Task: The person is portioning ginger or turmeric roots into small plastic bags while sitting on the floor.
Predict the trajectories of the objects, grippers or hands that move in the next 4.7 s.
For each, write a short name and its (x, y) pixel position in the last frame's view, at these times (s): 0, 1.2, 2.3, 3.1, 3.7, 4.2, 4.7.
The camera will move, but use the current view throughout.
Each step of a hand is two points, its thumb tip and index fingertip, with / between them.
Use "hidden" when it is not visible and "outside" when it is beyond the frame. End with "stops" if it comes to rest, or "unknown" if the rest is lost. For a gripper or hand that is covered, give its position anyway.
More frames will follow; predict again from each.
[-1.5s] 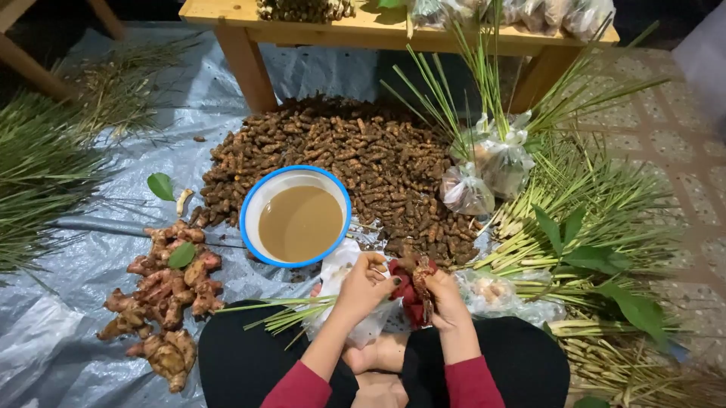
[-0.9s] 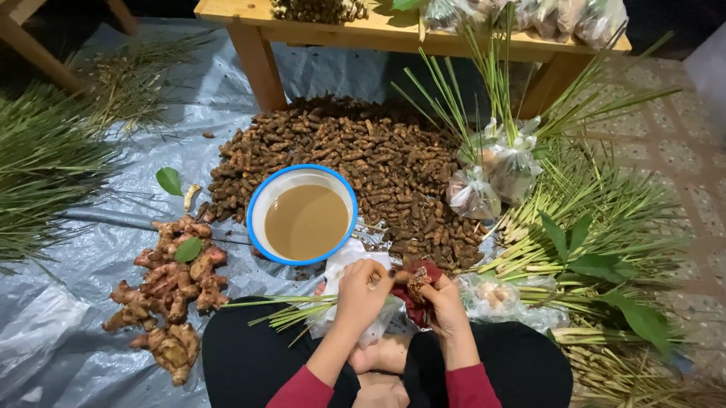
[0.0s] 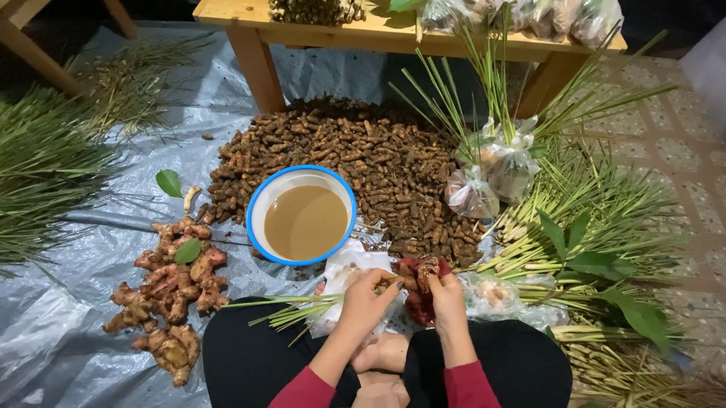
turmeric root: (406, 282) (402, 290) (401, 284) (396, 284) (389, 275) stops
left hand: (395, 290)/(394, 283) (388, 291)/(389, 289) (385, 290)/(388, 286) (386, 285)/(390, 283) (372, 284)/(378, 266) (375, 284)/(372, 273) (377, 293)/(380, 294)
right hand: (431, 277)/(427, 263) (419, 290)/(411, 276) (413, 287)/(408, 279) (401, 293)/(398, 288) (420, 271)/(398, 258) (407, 283)/(404, 261) (417, 285)/(408, 274)

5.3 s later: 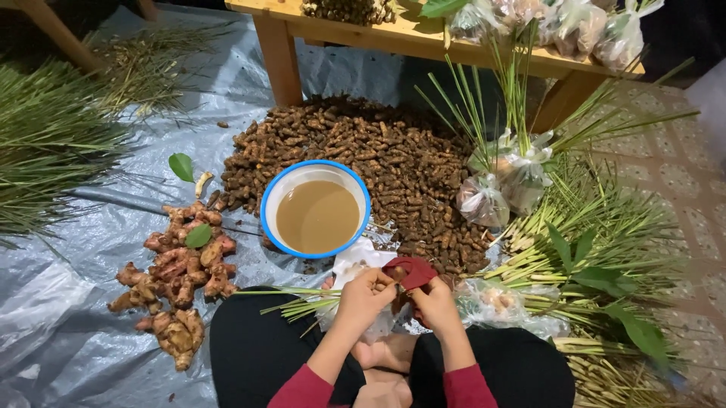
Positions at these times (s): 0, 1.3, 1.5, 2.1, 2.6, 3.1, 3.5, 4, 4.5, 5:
turmeric root: (398, 278) (410, 276) (402, 269) (419, 288) (410, 290) (417, 295) (416, 283) (412, 277) (416, 282) (415, 285)
dark red cloth: (414, 279) (435, 283) (440, 285) (437, 292) (427, 289) (431, 292) (441, 293) (437, 294) (433, 301) (430, 294)
left hand: (391, 290)/(390, 290) (392, 282)/(392, 275) (386, 276)/(387, 270) (401, 288)/(403, 284) (403, 292)/(407, 289) (406, 299)/(410, 293) (399, 288)/(400, 284) (401, 287)/(400, 284) (404, 289)/(403, 288) (407, 293)/(405, 304)
right hand: (414, 290)/(409, 282) (447, 261)/(440, 257) (464, 266)/(454, 250) (443, 271)/(434, 270) (415, 285)/(427, 272) (418, 284)/(427, 278) (438, 285)/(442, 277) (425, 295)/(435, 277) (449, 277)/(436, 294) (419, 292)/(427, 288)

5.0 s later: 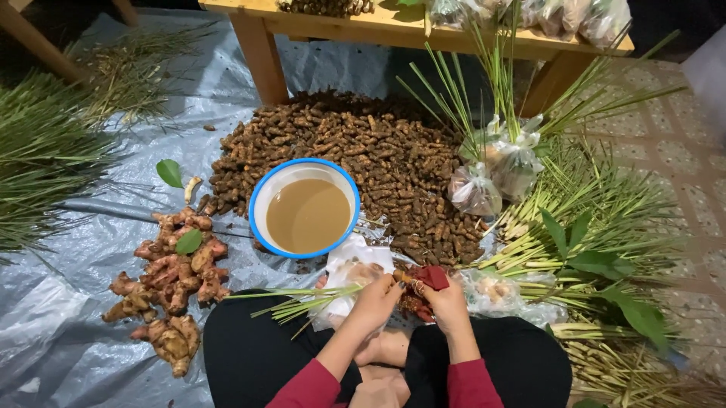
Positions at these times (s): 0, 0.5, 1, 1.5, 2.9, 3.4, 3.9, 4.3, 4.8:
left hand: (400, 288)/(399, 299) (405, 287)/(406, 288) (394, 282)/(393, 293) (395, 280)/(399, 274) (390, 281)/(392, 285) stops
right hand: (414, 287)/(421, 282) (429, 272)/(428, 285) (413, 277)/(419, 274) (414, 282)/(419, 275) (414, 285)/(418, 271) (424, 280)/(419, 279) (415, 268)/(415, 281) (407, 290)/(413, 278) (423, 282)/(417, 279)

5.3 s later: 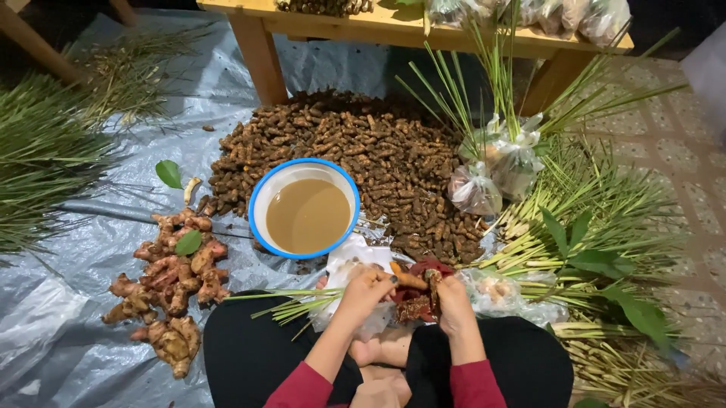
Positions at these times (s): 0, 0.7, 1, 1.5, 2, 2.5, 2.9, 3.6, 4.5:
turmeric root: (407, 279) (396, 275) (400, 276) (410, 281) (405, 275) (417, 253) (403, 271) (405, 276) (399, 283)
left hand: (393, 281)/(392, 285) (392, 278)/(388, 286) (399, 286)/(395, 283) (396, 278)/(396, 278) (394, 275)/(393, 265) (396, 290)/(399, 264) (409, 285)/(412, 274) (404, 292)/(404, 283) (396, 294)/(398, 287)
right hand: (428, 269)/(424, 272) (405, 287)/(410, 270) (412, 281)/(417, 272) (426, 264)/(423, 274) (415, 278)/(424, 292) (435, 274)/(427, 272) (429, 281)/(419, 283) (420, 284)/(419, 269) (408, 284)/(410, 273)

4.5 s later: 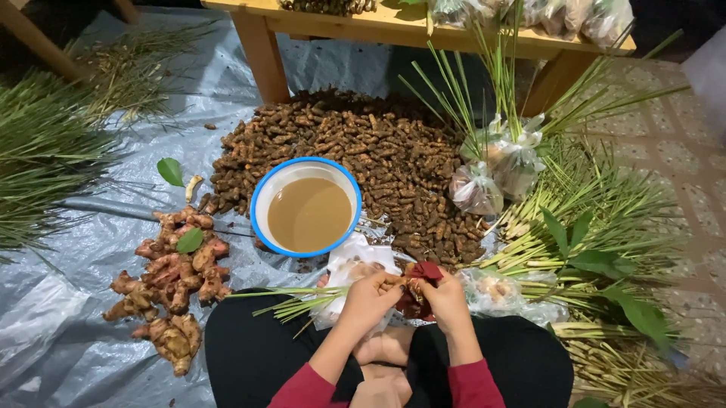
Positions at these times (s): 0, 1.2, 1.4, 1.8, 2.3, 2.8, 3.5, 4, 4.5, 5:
left hand: (398, 292)/(400, 285) (396, 291)/(397, 285) (398, 297)/(396, 289) (400, 295)/(398, 288) (397, 280)/(398, 275) (391, 280)/(396, 275) (389, 276)/(392, 266) (393, 284)/(395, 276) (387, 276)/(388, 276) (385, 276)/(385, 275)
right hand: (410, 282)/(412, 271) (433, 278)/(428, 276) (415, 285)/(416, 276) (425, 273)/(429, 274) (428, 272)/(427, 274) (406, 273)/(411, 265) (414, 279)/(415, 271) (423, 271)/(426, 285) (416, 285)/(419, 271) (414, 284)/(416, 276)

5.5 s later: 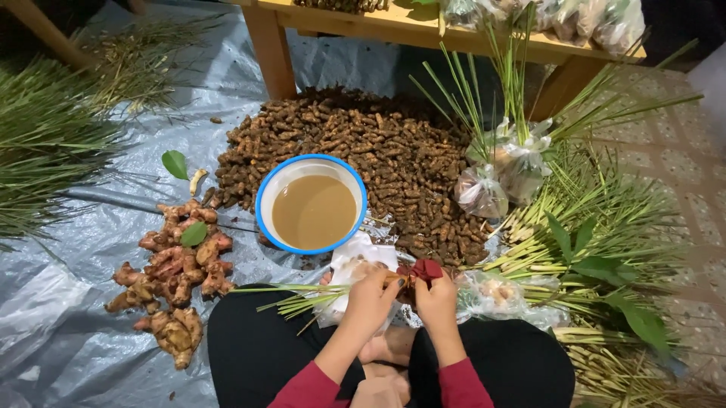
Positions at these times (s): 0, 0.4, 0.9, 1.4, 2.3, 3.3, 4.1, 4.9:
dark red cloth: (421, 279) (425, 291) (424, 281) (424, 287) (441, 277) (439, 285) (424, 294) (427, 289)
left hand: (399, 281)/(399, 278) (399, 285)/(403, 281) (393, 275)/(396, 284) (400, 282)/(402, 294) (389, 272)/(396, 274) (399, 278)/(403, 288) stops
right hand: (419, 276)/(416, 270) (436, 268)/(437, 270) (412, 289)/(418, 274) (429, 269)/(429, 284) (457, 307)/(445, 289) (438, 268)/(420, 260) (435, 276)/(427, 280) (433, 280)/(425, 287)

